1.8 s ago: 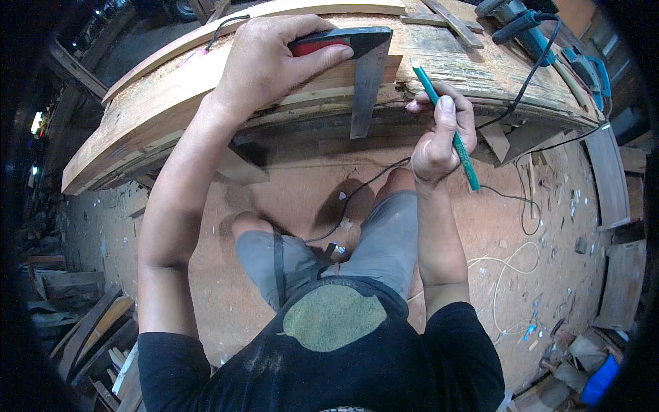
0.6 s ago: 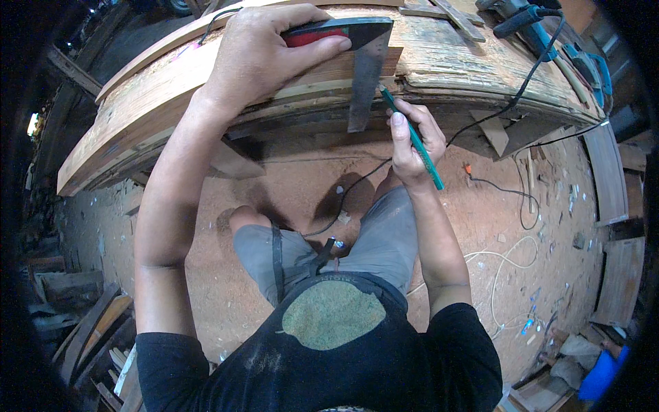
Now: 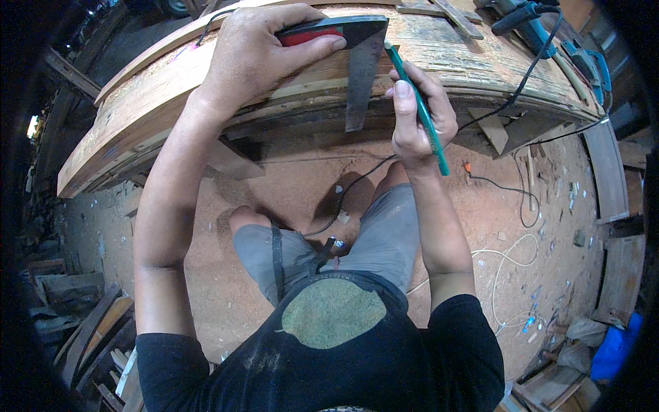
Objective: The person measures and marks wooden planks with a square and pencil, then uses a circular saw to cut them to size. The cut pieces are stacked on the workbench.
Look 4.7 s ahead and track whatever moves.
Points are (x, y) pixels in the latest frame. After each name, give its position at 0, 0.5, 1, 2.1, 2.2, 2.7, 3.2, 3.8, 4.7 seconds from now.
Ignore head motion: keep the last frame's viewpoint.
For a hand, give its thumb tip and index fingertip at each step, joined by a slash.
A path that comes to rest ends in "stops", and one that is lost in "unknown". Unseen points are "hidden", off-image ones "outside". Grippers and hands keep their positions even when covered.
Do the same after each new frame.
metal try square with red handle: (364, 46) (367, 47) (366, 47) (366, 48) (365, 48) (363, 49) (434, 198) (492, 199) (358, 54)
green carpenter pencil: (418, 108) (405, 139) (447, 93) (421, 110) (405, 128) (451, 84) (458, 203) (487, 235) (391, 106)
reddish wooden plank: (194, 84) (194, 84) (194, 84) (194, 84) (194, 84) (194, 84) (194, 84) (182, 82) (136, 98)
left hand: (333, 45)/(321, 22) (335, 47)/(322, 23) (334, 47)/(323, 23) (334, 45)/(324, 24) (334, 45)/(323, 24) (327, 46)/(317, 23) (390, 219)/(414, 198) (291, 72)/(277, 24) (329, 116)/(346, 49)
right hand: (399, 85)/(403, 66) (389, 116)/(391, 105) (414, 64)/(418, 45) (398, 80)/(404, 62) (389, 103)/(394, 85) (413, 56)/(412, 41) (425, 210)/(407, 191) (454, 208)/(470, 178) (341, 88)/(339, 84)

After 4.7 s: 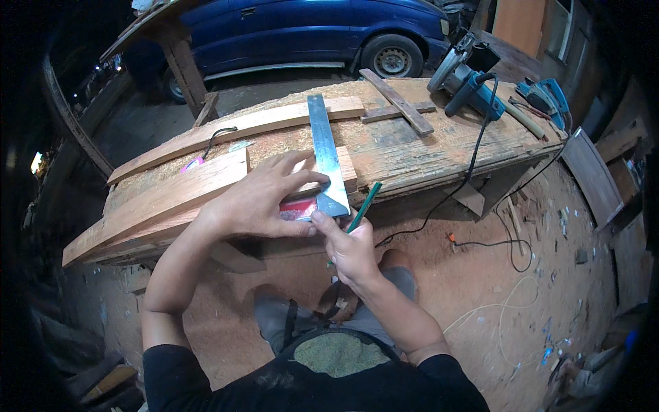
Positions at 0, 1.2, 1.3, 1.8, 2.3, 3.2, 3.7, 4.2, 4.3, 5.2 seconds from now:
metal try square with red handle: (329, 180) (332, 175) (332, 176) (332, 176) (334, 173) (334, 171) (374, 169) (403, 187) (399, 187) (385, 188)
green carpenter pencil: (358, 218) (419, 182) (418, 176) (365, 140) (385, 165) (373, 201) (397, 195) (425, 217) (420, 218) (406, 222)
reddish wooden plank: (154, 203) (154, 203) (154, 203) (154, 203) (154, 203) (154, 203) (154, 203) (153, 181) (150, 181) (181, 162)
reddish wooden plank: (196, 218) (207, 213) (207, 213) (207, 213) (207, 213) (207, 213) (199, 213) (193, 177) (191, 179) (219, 174)
left hand: (313, 233)/(321, 176) (316, 226)/(333, 184) (316, 226)/(333, 184) (311, 226)/(334, 183) (313, 226)/(337, 183) (316, 222)/(334, 179) (313, 179)/(321, 153) (303, 137)/(301, 123) (301, 137)/(298, 120) (342, 175)/(341, 160)
right hand: (320, 211)/(319, 206) (438, 157)/(396, 173) (428, 151)/(392, 167) (340, 142)/(345, 143) (352, 158)/(358, 161) (354, 201)/(354, 207) (380, 195)/(367, 196) (411, 214)/(398, 218) (407, 217)/(394, 220) (389, 222)/(378, 223)

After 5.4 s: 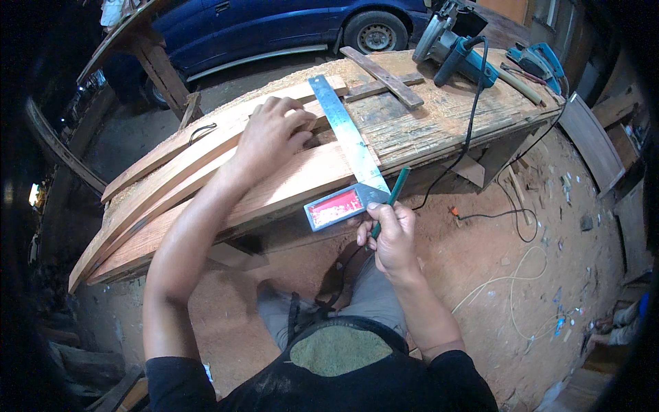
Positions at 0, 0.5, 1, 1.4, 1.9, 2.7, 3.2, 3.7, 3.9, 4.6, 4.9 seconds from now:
metal try square with red handle: (364, 165) (383, 164) (351, 163) (351, 163) (350, 165) (351, 163) (353, 161) (371, 157) (446, 159) (436, 182) (437, 185)
green carpenter pencil: (390, 201) (407, 200) (375, 201) (423, 208) (427, 144) (391, 128) (405, 76) (407, 171) (470, 200) (464, 222) (464, 223)
reddish wooden plank: (201, 173) (194, 158) stops
reddish wooden plank: (242, 201) (242, 201) (242, 201) (242, 201) (242, 201) (242, 201) (242, 201) (242, 201) (221, 199) (197, 183) (181, 191)
left hand: (312, 136)/(311, 119) (325, 163)/(318, 137) (334, 220)/(352, 174) (336, 219)/(353, 174) (338, 219)/(353, 175) (336, 220)/(354, 175) (337, 219)/(354, 172) (335, 200)/(338, 152) (328, 191)/(322, 149) (300, 152)/(289, 135) (308, 195)/(287, 152)
right hand: (375, 204)/(364, 208) (387, 202)/(376, 205) (359, 197)/(350, 208) (439, 185)/(403, 188) (415, 132)/(406, 137) (378, 137)/(388, 151) (384, 76)/(379, 92) (387, 173)/(377, 185) (456, 179)/(443, 189) (455, 206)/(442, 216) (452, 211)/(440, 221)

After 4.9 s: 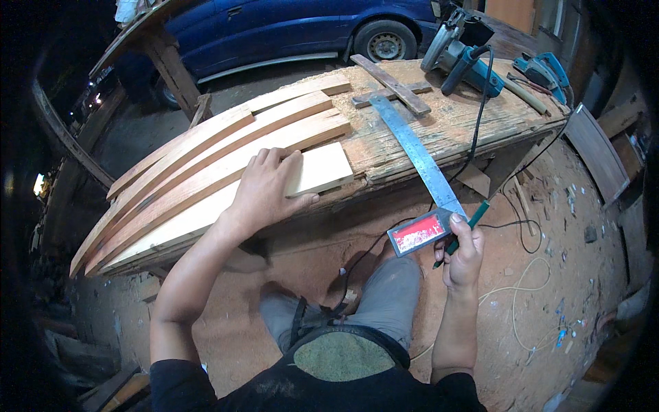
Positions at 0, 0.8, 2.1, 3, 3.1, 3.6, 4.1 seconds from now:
metal try square with red handle: (441, 191) (438, 184) (386, 172) (370, 166) stops
green carpenter pencil: (466, 229) (456, 225) (413, 202) (447, 209) (450, 209) (441, 149) (428, 154)
pale yellow wooden plank: (221, 204) (257, 193) (250, 194) stops
left hand: (314, 198)/(295, 155) (372, 184)/(347, 142) (307, 189)/(308, 151) (362, 221)/(373, 167) (362, 221)/(373, 167) (360, 219)/(374, 166) (357, 217)/(376, 168)
right hand: (455, 216)/(443, 226) (449, 210)/(434, 216) (398, 194)/(384, 201) (463, 185)/(432, 194) (471, 184)/(439, 191) (443, 135)/(429, 148) (413, 147)/(413, 153)

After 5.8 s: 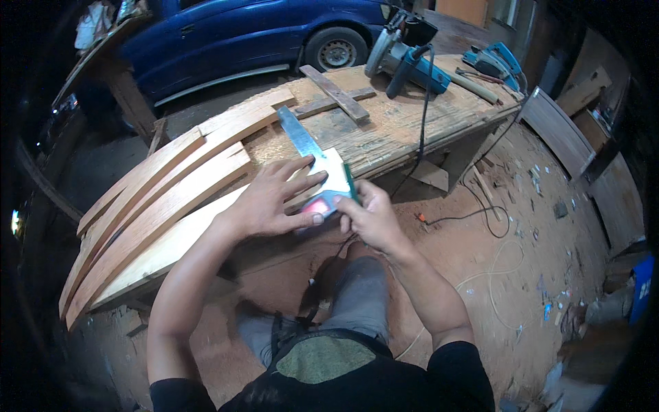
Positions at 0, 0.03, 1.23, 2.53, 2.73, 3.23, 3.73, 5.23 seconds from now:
metal try square with red handle: (327, 177) (334, 175) (455, 91) stops
green carpenter pencil: (351, 185) (358, 183) (495, 100) (292, 186) (332, 188) (379, 160) (218, 149) (391, 172)
reddish wooden plank: (124, 203) (124, 203) (124, 203) (124, 203) (124, 203) (124, 203) (117, 221) (170, 214)
reddish wooden plank: (150, 216) (150, 216) (150, 216) (136, 272) (144, 273) (173, 260) (154, 241) hidden
left hand: (317, 224)/(322, 175) (313, 226)/(317, 175) (209, 274)/(205, 259) (123, 299)/(146, 310) (113, 305)/(135, 309) (130, 301)/(148, 318) (114, 277)/(113, 252) (147, 250)/(148, 238)
right hand: (334, 195)/(335, 195) (342, 191)/(344, 191) (495, 97)/(492, 96) (265, 204)/(295, 196) (293, 209)/(322, 203) (362, 174)/(377, 172) (208, 155)/(229, 151) (368, 145)/(377, 169)

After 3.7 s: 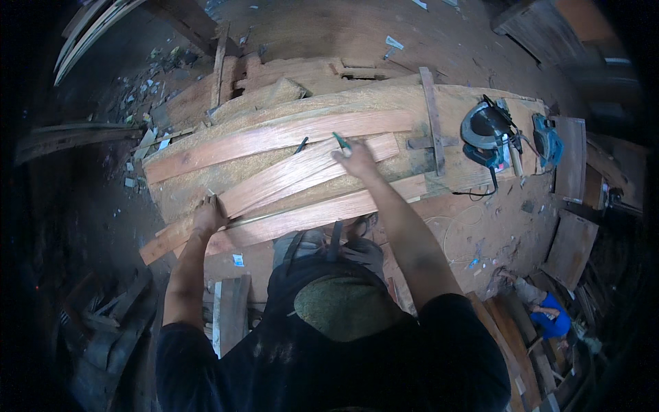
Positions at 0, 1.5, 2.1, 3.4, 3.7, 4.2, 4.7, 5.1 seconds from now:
green carpenter pencil: (342, 143) (436, 205) (393, 219) (409, 214) (444, 193) (431, 200) (418, 208) (408, 214)
reddish wooden plank: (244, 195) (321, 209) (321, 212) (302, 214) (302, 214) hidden hidden hidden
reddish wooden plank: (275, 137) (275, 137) (275, 137) (277, 136) (277, 160) (314, 207) (324, 207) (330, 208)
left hand: (227, 222)/(214, 197) (292, 221)/(273, 199) (300, 220)/(290, 205) (241, 158)/(239, 133) (231, 188)/(228, 152) (257, 234)/(254, 199) (329, 218)/(317, 187) (404, 189)/(380, 168)
right hand: (336, 152)/(349, 144) (435, 189)/(431, 189) (411, 192)/(403, 193) (401, 207)/(400, 214) (435, 185)/(435, 187) (435, 184)/(430, 185) (436, 194)/(418, 201) (436, 195)/(410, 193)

